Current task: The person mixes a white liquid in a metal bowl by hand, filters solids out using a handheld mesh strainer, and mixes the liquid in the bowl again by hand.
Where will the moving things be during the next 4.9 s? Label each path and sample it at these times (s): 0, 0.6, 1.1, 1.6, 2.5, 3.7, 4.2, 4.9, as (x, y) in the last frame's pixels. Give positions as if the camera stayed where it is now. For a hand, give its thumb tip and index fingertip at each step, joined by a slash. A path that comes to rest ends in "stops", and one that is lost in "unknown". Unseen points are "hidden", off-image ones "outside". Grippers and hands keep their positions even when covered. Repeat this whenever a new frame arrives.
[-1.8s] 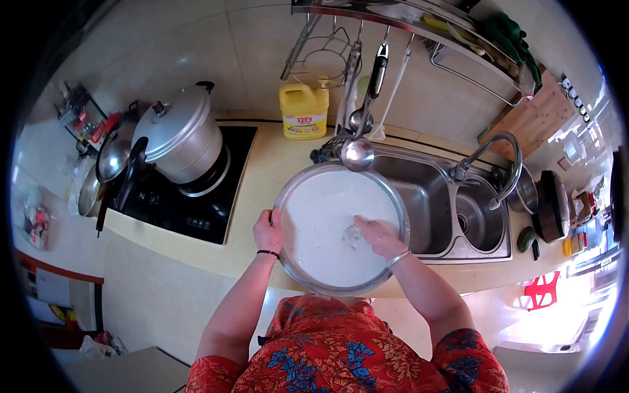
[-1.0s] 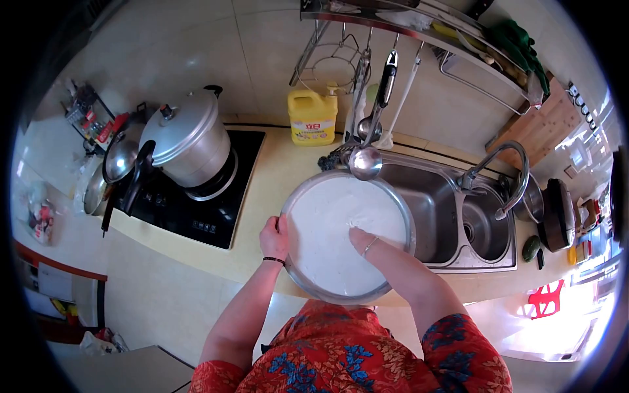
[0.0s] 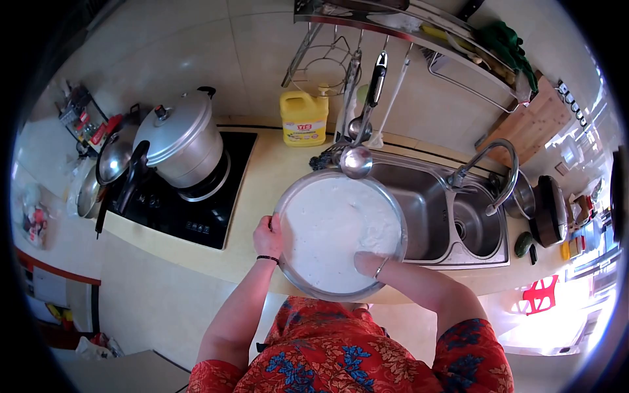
right hand: (357, 267)/(358, 266) (327, 264)/(328, 266) (335, 224)/(327, 239) (336, 236)/(329, 234) (348, 226)/(341, 224) (357, 213)/(356, 212) (339, 227)/(339, 229) (317, 270)/(317, 271)

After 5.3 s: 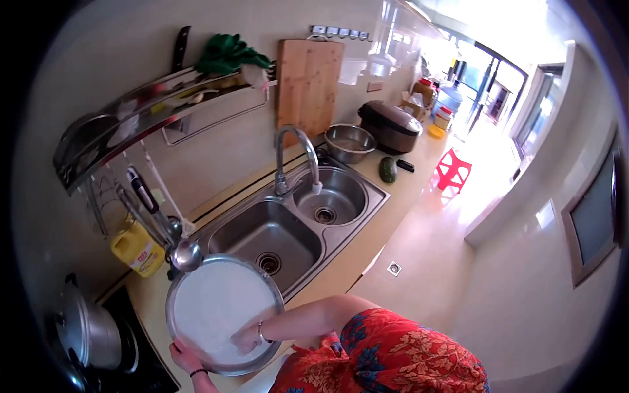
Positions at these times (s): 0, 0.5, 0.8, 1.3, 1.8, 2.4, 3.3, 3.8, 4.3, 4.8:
right hand: (248, 350)/(248, 348) (215, 322)/(225, 329) (223, 326)/(222, 325) (222, 312)/(222, 308) (240, 309)/(236, 307) (239, 347)/(238, 347) (200, 308)/(201, 322) (210, 319)/(207, 319) (210, 311)/(204, 313) (208, 295)/(202, 293)

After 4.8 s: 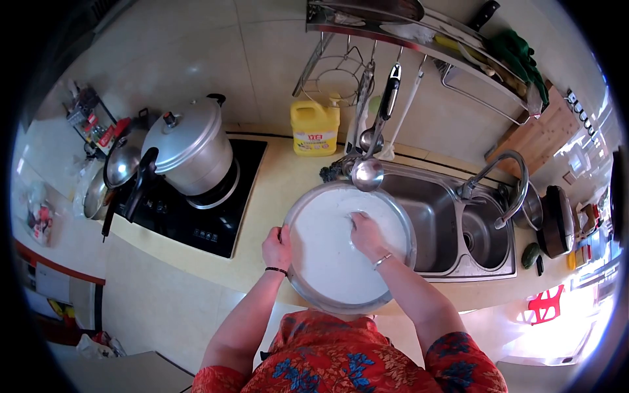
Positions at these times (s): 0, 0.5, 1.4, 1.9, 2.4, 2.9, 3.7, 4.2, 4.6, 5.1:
right hand: (355, 224)/(351, 217) (336, 239)/(336, 239) (320, 270)/(315, 266) (359, 228)/(345, 243) (348, 252)/(342, 242) (350, 236)/(344, 238) (345, 236)/(345, 234) (349, 241)/(350, 243) (366, 250)/(368, 252) (362, 286)/(365, 288)

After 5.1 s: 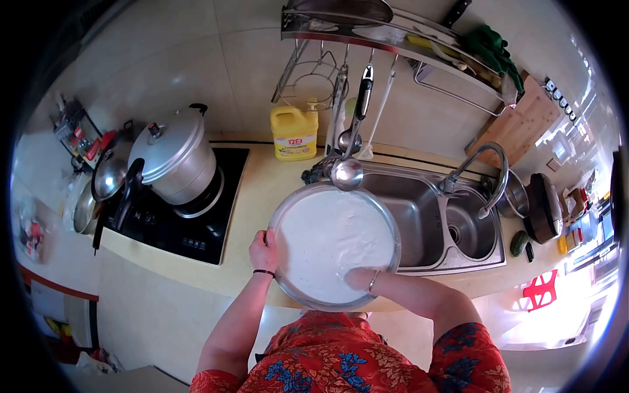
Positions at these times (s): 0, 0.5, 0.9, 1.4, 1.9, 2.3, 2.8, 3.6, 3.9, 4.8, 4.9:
right hand: (350, 284)/(353, 285) (321, 267)/(319, 274) (337, 241)/(322, 252) (335, 244)/(324, 252) (337, 252)/(323, 253) (339, 241)/(323, 251) (338, 253)/(324, 250) (340, 239)/(330, 251) (334, 248)/(326, 251) (344, 236)/(336, 247) (345, 236)/(334, 245)

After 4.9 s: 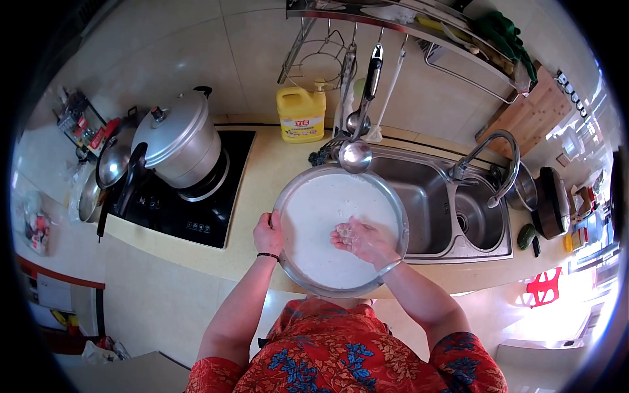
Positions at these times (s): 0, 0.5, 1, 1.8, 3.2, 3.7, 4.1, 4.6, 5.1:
right hand: (351, 219)/(341, 229) (347, 225)/(344, 233) (354, 224)/(353, 224) (338, 260)/(340, 262) (331, 234)/(321, 229) (330, 227)/(321, 223) (337, 215)/(324, 224) (329, 216)/(330, 217) (333, 215)/(334, 214)

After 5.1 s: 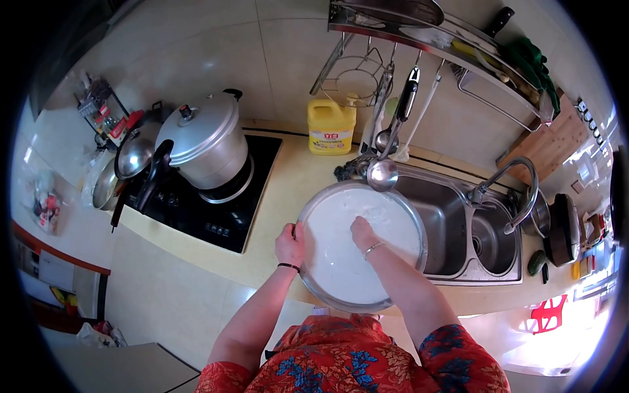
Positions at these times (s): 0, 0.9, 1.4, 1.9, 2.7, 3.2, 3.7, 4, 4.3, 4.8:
right hand: (354, 230)/(355, 229) (313, 261)/(316, 262) (338, 247)/(328, 246) (353, 231)/(342, 244) (331, 252)/(337, 254) (359, 248)/(359, 247) (383, 258)/(383, 257) (385, 274)/(387, 274) (373, 290)/(376, 289) (343, 265)/(343, 268)

